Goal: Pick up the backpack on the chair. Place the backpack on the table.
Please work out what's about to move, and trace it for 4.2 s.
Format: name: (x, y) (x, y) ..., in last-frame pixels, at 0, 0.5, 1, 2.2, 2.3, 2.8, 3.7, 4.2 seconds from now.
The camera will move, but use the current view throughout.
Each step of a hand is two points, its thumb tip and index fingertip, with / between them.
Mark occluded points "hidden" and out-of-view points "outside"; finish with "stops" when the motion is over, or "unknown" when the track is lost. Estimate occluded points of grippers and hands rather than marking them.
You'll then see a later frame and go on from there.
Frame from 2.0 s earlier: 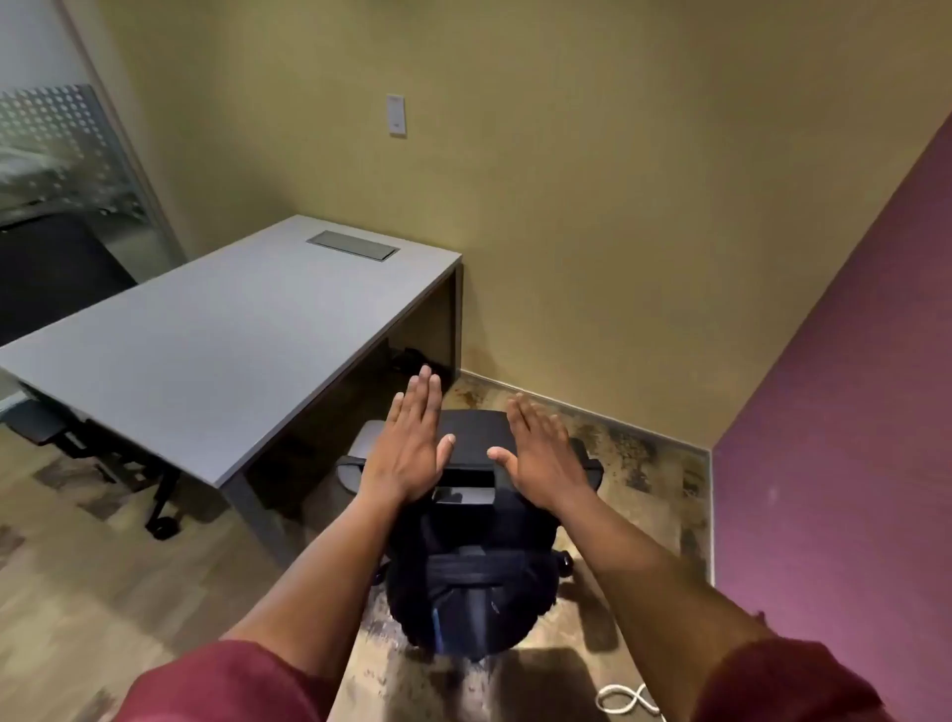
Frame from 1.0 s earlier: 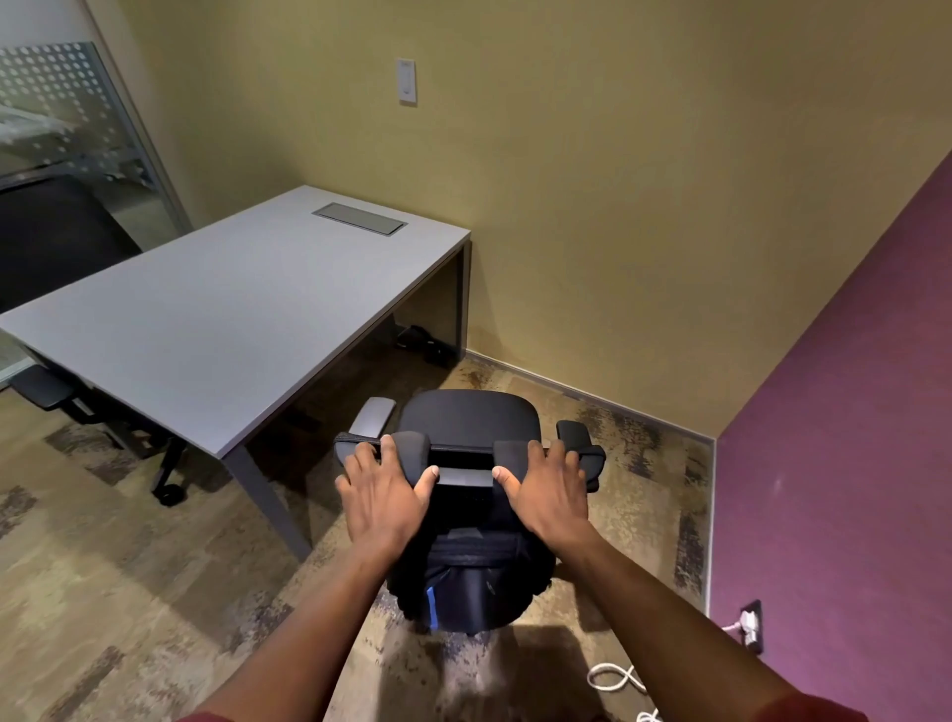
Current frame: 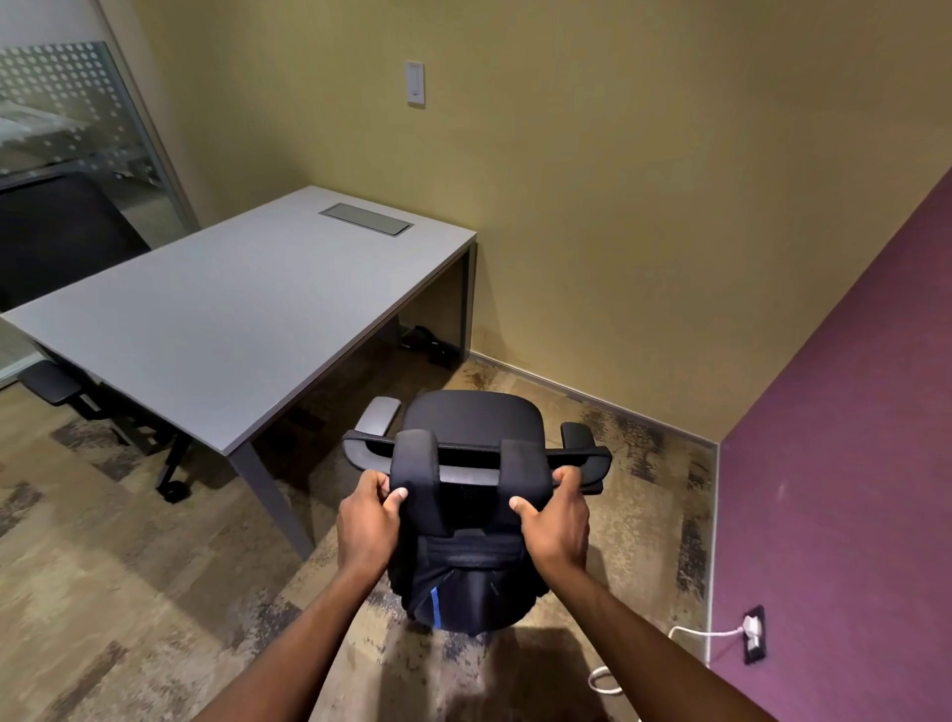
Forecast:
black backpack with blue stripe: (469, 554) (462, 548) (467, 546) (548, 592) (556, 598) (660, 637) (749, 593) (789, 532)
left hand: (402, 491)/(389, 499) (375, 454)/(358, 436) (363, 456)/(340, 425) (459, 493)/(456, 469) (469, 491)/(475, 472) (579, 505)/(579, 484) (726, 463)/(746, 452) (777, 397)/(803, 383)
right hand: (515, 501)/(552, 481) (532, 467)/(551, 430) (544, 455)/(572, 414) (649, 506)/(677, 465) (660, 506)/(679, 469) (769, 499)/(762, 474) (884, 419)/(906, 391) (811, 471)/(827, 428)

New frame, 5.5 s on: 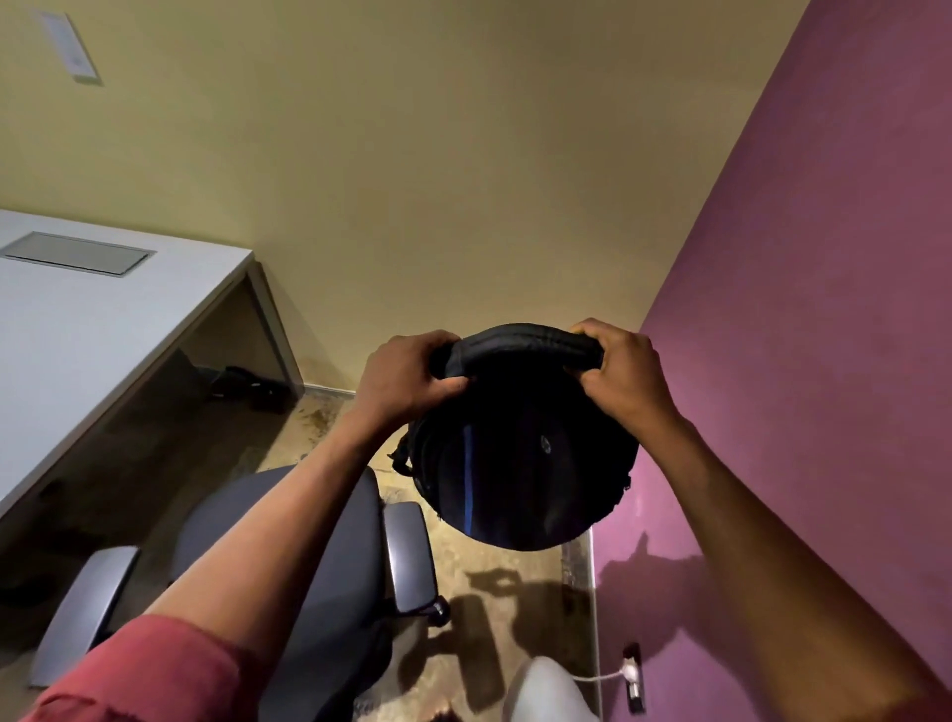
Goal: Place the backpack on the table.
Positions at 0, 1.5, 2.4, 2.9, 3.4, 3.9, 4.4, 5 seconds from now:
black backpack with blue stripe: (518, 441) (376, 248) (225, 198) (147, 176) (121, 195) (130, 186) (141, 174) (140, 177)
left hand: (465, 369)/(460, 343) (331, 167)/(317, 155) (184, 104)/(165, 101) (116, 82)/(97, 77) (107, 89)/(75, 80) (122, 81)/(81, 87) (177, 143)/(106, 120) (121, 173)/(94, 145)
right hand: (574, 359)/(561, 330) (404, 145)/(376, 129) (216, 82)/(187, 72) (103, 48)/(78, 44) (72, 64)/(50, 58) (57, 53)/(69, 72) (94, 68)/(75, 48) (94, 68)/(73, 55)

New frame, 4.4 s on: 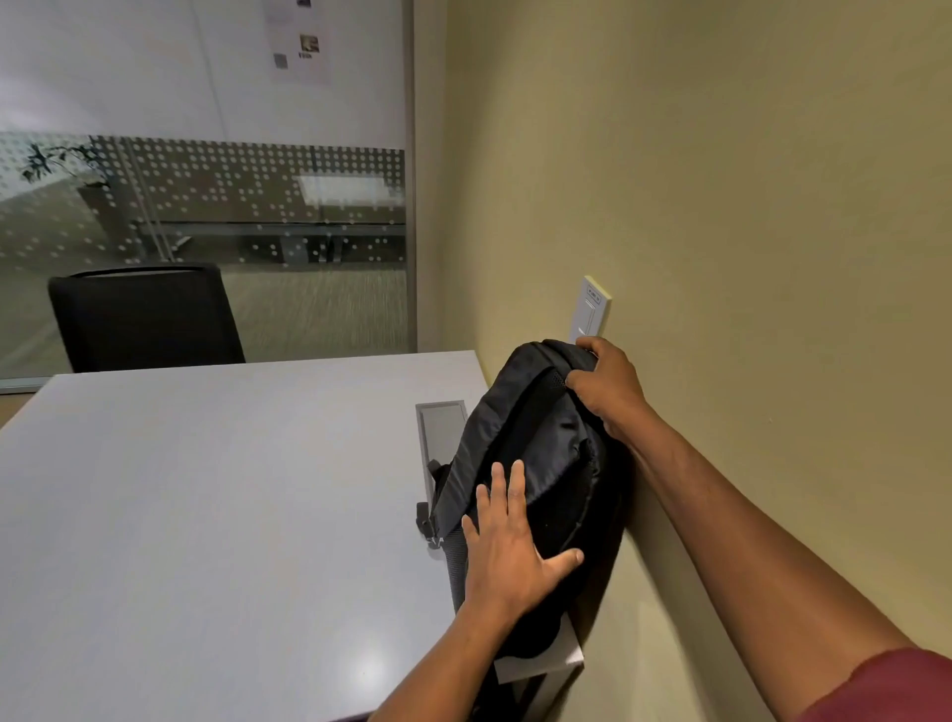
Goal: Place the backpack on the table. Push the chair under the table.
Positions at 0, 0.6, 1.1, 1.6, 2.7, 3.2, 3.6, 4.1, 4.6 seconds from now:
left hand: (578, 547)/(514, 457) (482, 507)/(489, 455) (477, 547)/(487, 484) (432, 525)/(432, 471) (389, 591)/(390, 527) outside outside unknown
right hand: (573, 379)/(580, 341) (576, 376)/(572, 344) (573, 371)/(570, 337) (572, 391)/(565, 356) (479, 467)/(480, 422) (337, 717)/(353, 637) outside outside unknown

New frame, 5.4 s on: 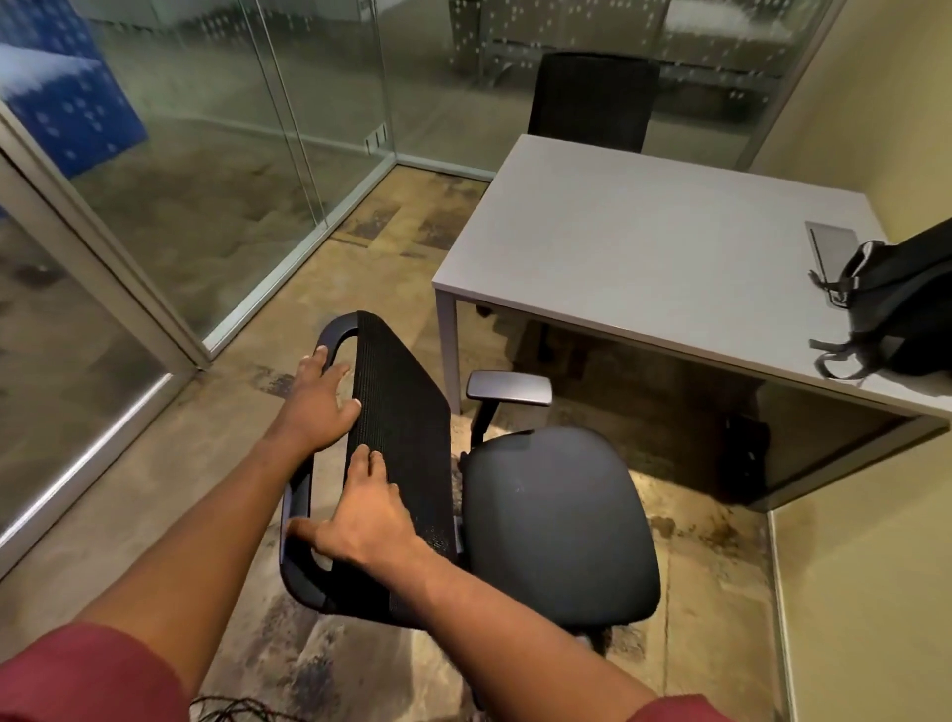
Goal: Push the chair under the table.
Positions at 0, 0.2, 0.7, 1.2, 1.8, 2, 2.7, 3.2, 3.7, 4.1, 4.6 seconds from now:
black office chair: (464, 506) (463, 505) (465, 505) (479, 508) (539, 481) (569, 470) (649, 437) (685, 429) (689, 417) (687, 407) (678, 394)
left hand: (353, 404)/(342, 367) (352, 404)/(346, 378) (358, 402)/(346, 383) (373, 407)/(358, 388) (469, 398)/(450, 360) (531, 397)/(511, 359) (647, 361)/(644, 349) (716, 356)/(701, 348) (750, 339)/(719, 348) (758, 331)/(725, 336) (727, 307)/(704, 305)
right hand: (288, 525)/(365, 446) (288, 532)/(357, 448) (284, 538)/(364, 446) (301, 557)/(381, 458) (449, 533)/(488, 439) (514, 510)/(549, 430) (745, 458)/(731, 393) (847, 432)/(809, 372) (862, 407)/(817, 357) (868, 381)/(828, 341) (825, 377)/(807, 330)

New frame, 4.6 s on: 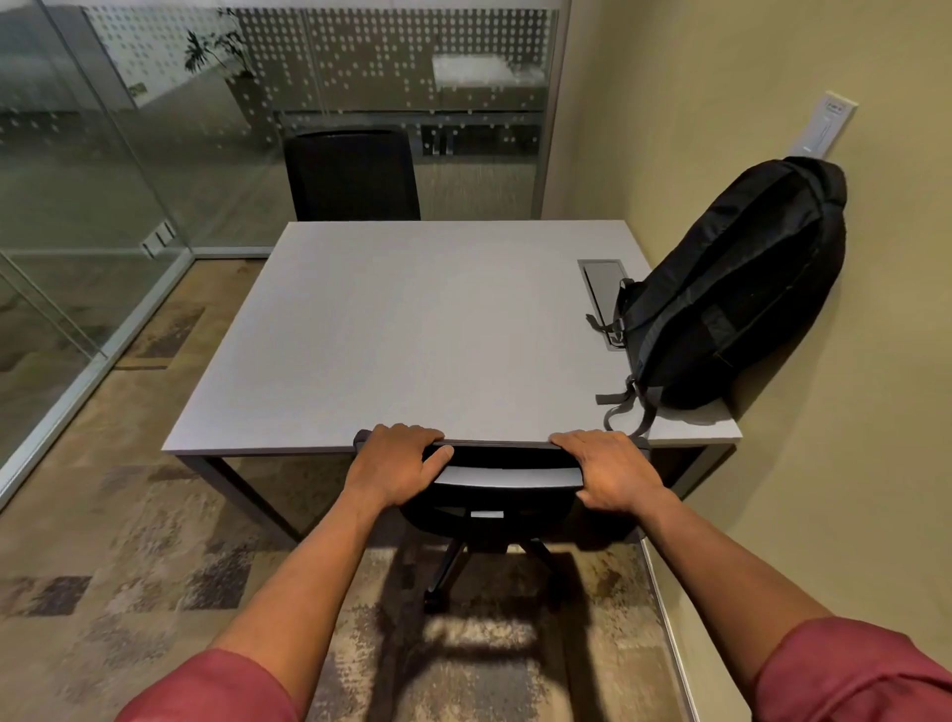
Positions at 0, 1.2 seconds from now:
right hand: (577, 491)/(552, 435) (541, 486)/(550, 434)

